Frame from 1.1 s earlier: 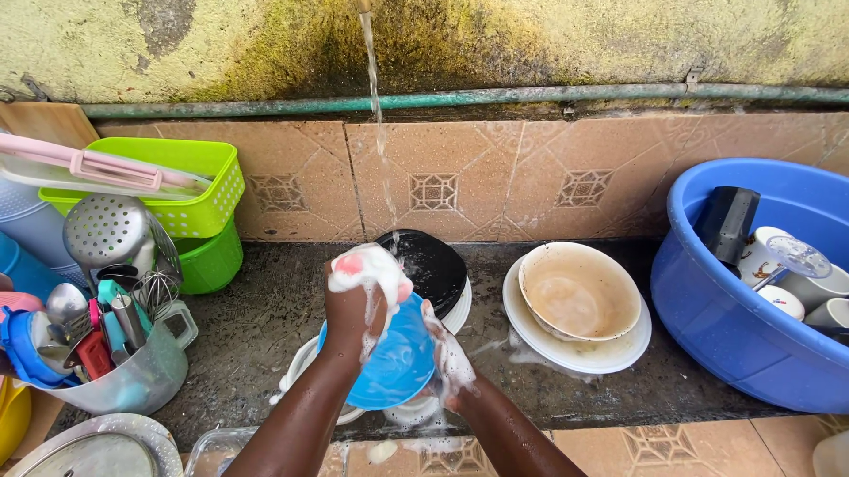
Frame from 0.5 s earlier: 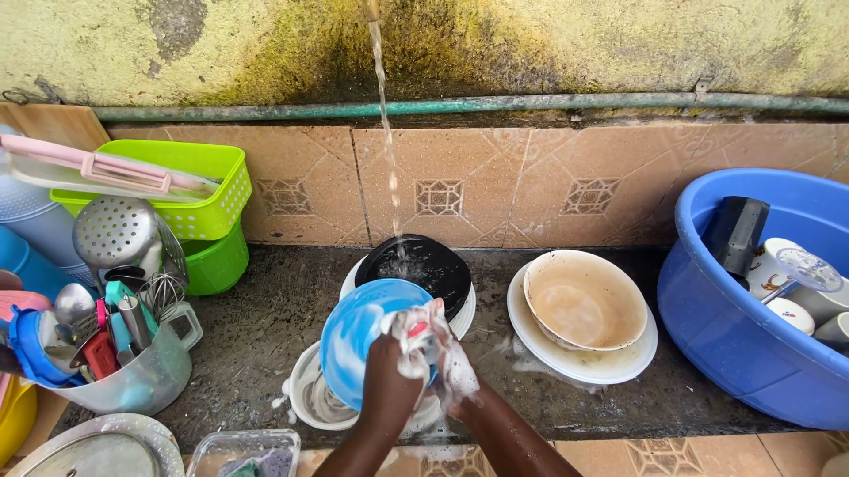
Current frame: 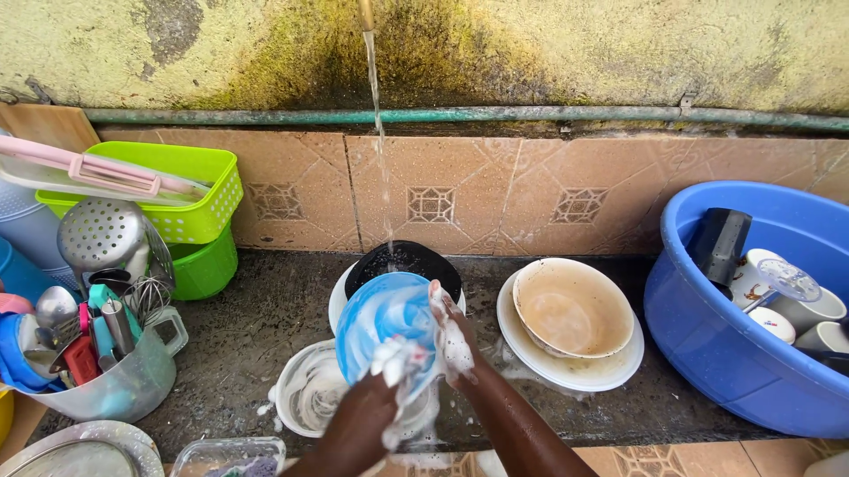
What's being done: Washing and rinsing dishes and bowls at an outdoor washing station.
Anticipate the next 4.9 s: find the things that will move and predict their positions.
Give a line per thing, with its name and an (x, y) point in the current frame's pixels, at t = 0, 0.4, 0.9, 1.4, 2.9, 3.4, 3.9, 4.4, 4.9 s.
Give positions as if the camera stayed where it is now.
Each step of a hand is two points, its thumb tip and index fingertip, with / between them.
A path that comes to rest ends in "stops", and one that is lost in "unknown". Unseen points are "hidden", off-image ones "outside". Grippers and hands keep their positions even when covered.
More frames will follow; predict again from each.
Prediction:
blue plastic bowl: (387, 331) (382, 340) (369, 316) (385, 330) (372, 320) (367, 317) (373, 289) (365, 303) (390, 298)
soapy pink sponge: (402, 358) (367, 287) (359, 315) (347, 332) (317, 272) (345, 241) (326, 310) (297, 301) (322, 312)
left hand: (365, 405)/(383, 375) (349, 331)/(381, 300) (401, 377)/(397, 331) (387, 348)/(387, 326) (304, 272)/(322, 261) (369, 234)/(356, 239) (363, 324)/(339, 284) (304, 306)/(298, 276) (336, 316)/(315, 287)
right hand: (440, 282)/(411, 288) (420, 286)/(397, 288) (408, 289)/(394, 274) (417, 280)/(395, 296) (420, 287)/(391, 282) (388, 295)/(371, 289) (424, 278)/(394, 271) (424, 291)/(402, 275) (413, 291)/(408, 265)

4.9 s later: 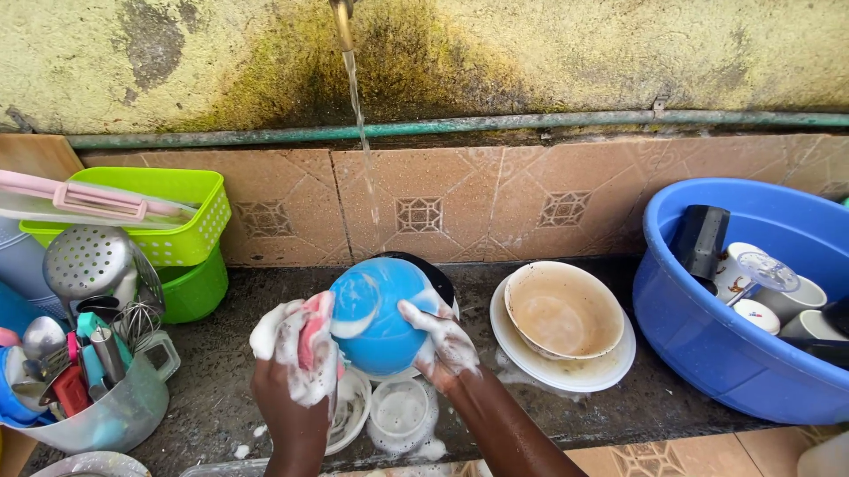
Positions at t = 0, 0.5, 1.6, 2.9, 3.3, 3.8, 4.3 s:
blue plastic bowl: (382, 315) (385, 323) (383, 351) (370, 291) (353, 349) (337, 309) (292, 316)
soapy pink sponge: (314, 333) (330, 307) (319, 337) (327, 325) (385, 285) (268, 312) (271, 372)
left hand: (329, 336)/(307, 309) (340, 323)/(333, 297) (323, 319)/(320, 305) (343, 322)/(325, 304) (394, 281)/(375, 276) (264, 312)/(266, 305) (253, 349)/(252, 356)
right hand: (405, 308)/(399, 281) (393, 323)/(386, 297) (419, 323)/(403, 312) (406, 302)/(392, 292) (412, 322)/(396, 311) (387, 295)/(374, 293) (304, 372)/(289, 362)

